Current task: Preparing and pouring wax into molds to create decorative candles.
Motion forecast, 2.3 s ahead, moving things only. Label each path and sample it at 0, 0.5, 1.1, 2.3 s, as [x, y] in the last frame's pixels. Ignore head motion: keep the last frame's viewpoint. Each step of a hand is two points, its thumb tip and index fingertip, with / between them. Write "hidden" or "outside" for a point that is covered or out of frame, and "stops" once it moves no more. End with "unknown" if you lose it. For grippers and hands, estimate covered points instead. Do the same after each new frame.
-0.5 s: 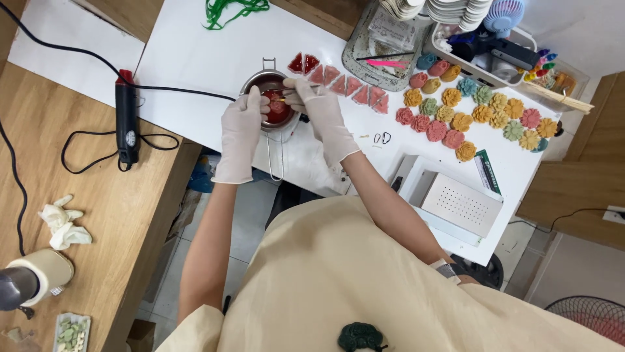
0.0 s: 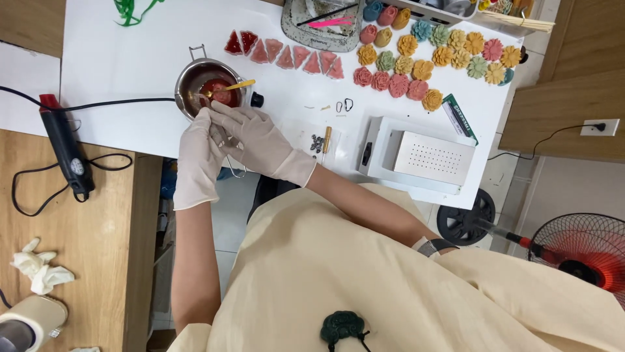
wooden-handled craft tool: [326, 142] [326, 142] [317, 155] [311, 155]
right hand: [225, 146]/[212, 108] [328, 136]/[324, 130] [326, 136]/[320, 129] [333, 154]/[332, 147]

